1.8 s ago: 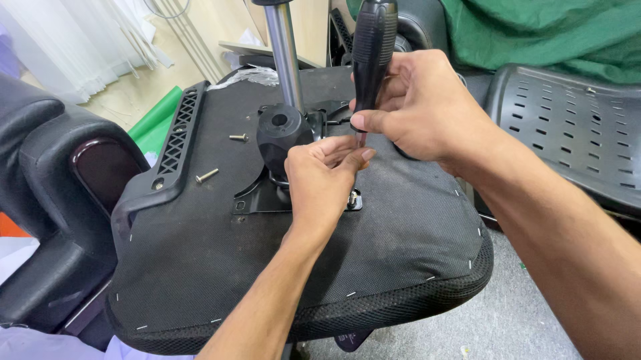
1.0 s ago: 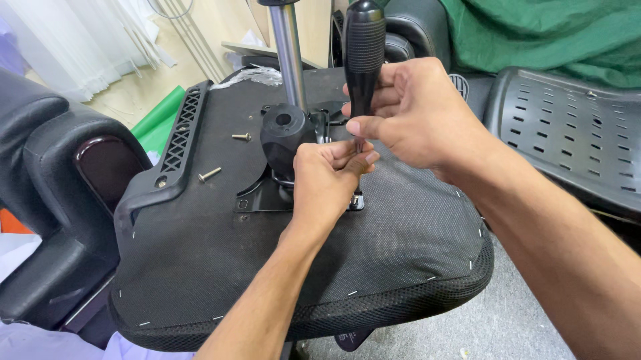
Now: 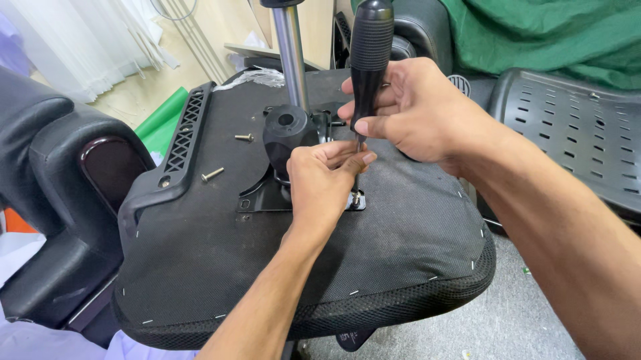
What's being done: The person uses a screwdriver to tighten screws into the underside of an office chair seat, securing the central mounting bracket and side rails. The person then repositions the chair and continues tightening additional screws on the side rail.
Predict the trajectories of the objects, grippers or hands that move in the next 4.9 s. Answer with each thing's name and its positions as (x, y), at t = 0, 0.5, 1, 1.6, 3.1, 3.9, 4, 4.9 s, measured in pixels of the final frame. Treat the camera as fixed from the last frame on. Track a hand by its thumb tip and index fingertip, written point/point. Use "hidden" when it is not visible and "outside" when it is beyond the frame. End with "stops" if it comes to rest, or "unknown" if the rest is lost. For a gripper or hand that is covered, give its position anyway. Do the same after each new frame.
right hand: (363, 127)/(350, 92) (343, 125)/(348, 104) (351, 128)/(343, 94) (349, 121)/(346, 99) (338, 119)/(348, 107) stops

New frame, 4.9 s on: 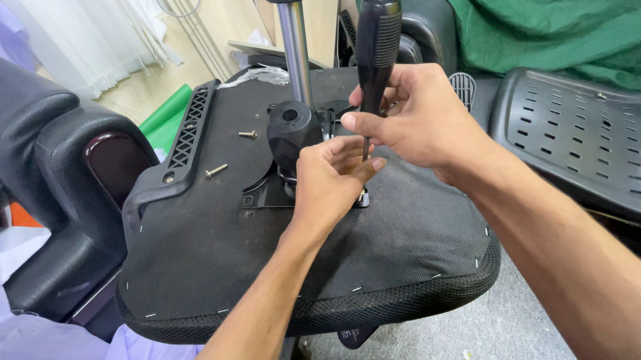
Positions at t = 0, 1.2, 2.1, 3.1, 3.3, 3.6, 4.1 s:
left hand: (381, 161)/(373, 143) (374, 155)/(372, 145) (378, 162)/(369, 152) (380, 161)/(369, 151) (380, 157)/(373, 142) (369, 156)/(369, 147) (376, 159)/(371, 148)
right hand: (347, 120)/(353, 105) (348, 123)/(354, 97) (361, 128)/(353, 99) (363, 132)/(350, 100) (348, 126)/(356, 110) (356, 129)/(350, 104) (344, 127)/(350, 116)

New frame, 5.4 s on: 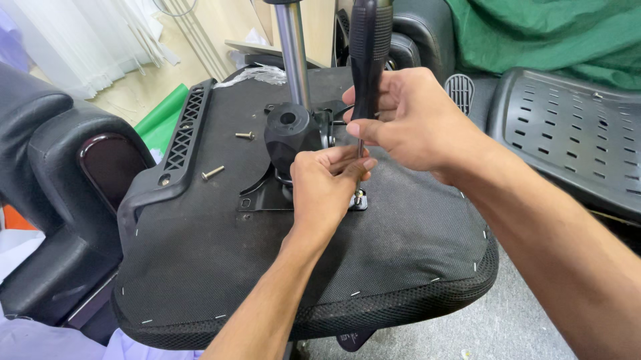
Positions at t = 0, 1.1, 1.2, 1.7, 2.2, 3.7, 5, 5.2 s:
left hand: (368, 162)/(369, 154) (377, 160)/(374, 154) (380, 157)/(374, 152) (380, 155)/(384, 151) (375, 159)/(368, 147) (375, 159)/(376, 151) (372, 158)/(369, 150) (373, 157)/(368, 148)
right hand: (353, 129)/(347, 103) (356, 127)/(347, 97) (355, 129)/(342, 89) (345, 121)/(354, 105) (364, 128)/(349, 91) (346, 120)/(347, 101) (364, 121)/(349, 85) (361, 120)/(344, 86)

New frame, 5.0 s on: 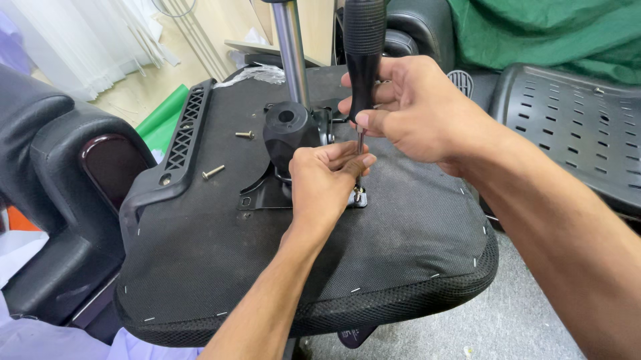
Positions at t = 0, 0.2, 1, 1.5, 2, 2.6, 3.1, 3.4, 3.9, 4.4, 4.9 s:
black-handled screwdriver: (363, 85) (360, 85) (364, 85) (366, 85) (356, 82) (365, 83) (363, 82) (374, 83) (389, 78) (385, 156) (380, 174)
left hand: (371, 157)/(368, 149) (372, 156)/(367, 147) (372, 157)/(369, 150) (372, 159)/(370, 149) (374, 158)/(368, 148) (374, 158)/(373, 149) (372, 163)/(363, 154) (376, 168)/(367, 153) (355, 192)/(363, 158) (358, 190)/(361, 166) (358, 190)/(356, 164)
right hand: (363, 119)/(347, 84) (359, 118)/(342, 84) (357, 123)/(347, 91) (339, 126)/(344, 107) (355, 126)/(340, 95) (343, 122)/(344, 104) (355, 120)/(343, 88) (346, 122)/(349, 104) (362, 105)/(366, 88) (377, 179)/(389, 170) (371, 180)/(381, 151)

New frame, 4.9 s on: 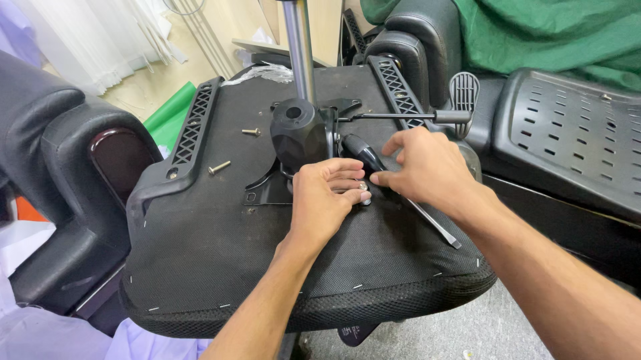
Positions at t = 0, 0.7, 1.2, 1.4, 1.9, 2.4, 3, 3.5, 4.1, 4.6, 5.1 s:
black-handled screwdriver: (386, 177) (357, 151) stops
silver screw: (363, 188) (354, 191) (352, 192) (354, 192) (352, 193) (362, 190) (354, 181) (372, 171) (394, 159) hidden hidden
left hand: (362, 192)/(361, 165) (367, 200)/(363, 172) (367, 194)/(362, 161) (369, 200)/(365, 170) (369, 197)/(359, 162) (369, 200)/(363, 175) (371, 183)/(364, 171) (367, 163)/(357, 170) (272, 174)/(258, 148) (311, 209)/(281, 162) (315, 208)/(285, 179)
right hand: (375, 182)/(387, 153) (364, 195)/(356, 180) (361, 192)/(367, 184) (367, 189)/(357, 179) (361, 187)/(367, 183) (359, 201)/(345, 184) (375, 199)/(373, 178) (362, 183)/(365, 170) (401, 168)/(404, 158) (341, 209)/(342, 166) (336, 222)/(347, 166)

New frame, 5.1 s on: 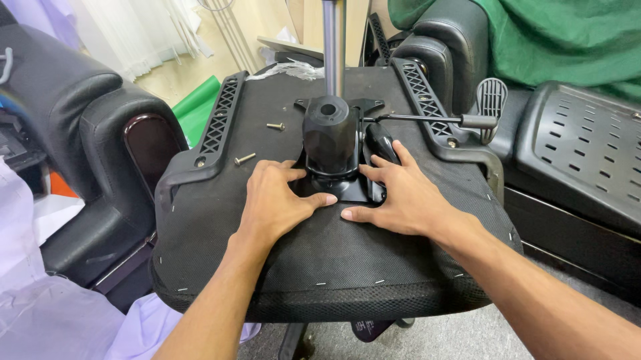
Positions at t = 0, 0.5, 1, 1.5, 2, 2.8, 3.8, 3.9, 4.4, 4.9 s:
black-handled screwdriver: (384, 148) (384, 148) (384, 148) (384, 148) (384, 148) (384, 148) (402, 166) (402, 168) (387, 152) (387, 152)
left hand: (329, 205)/(301, 175) (332, 201)/(297, 203) (324, 182)/(283, 200) (238, 158)/(260, 151) (314, 224)/(296, 170) (309, 209)/(294, 171) (316, 204)/(287, 163) (315, 205)/(289, 165) (310, 204)/(288, 167) (306, 202)/(287, 169)
right hand: (349, 220)/(363, 167) (352, 215)/(365, 170) (353, 217)/(362, 172) (364, 212)/(366, 171) (372, 210)/(373, 167) (369, 205)/(378, 167) (416, 178)/(395, 157) (410, 185)/(391, 162) (389, 207)/(385, 177) (390, 207)/(384, 179)

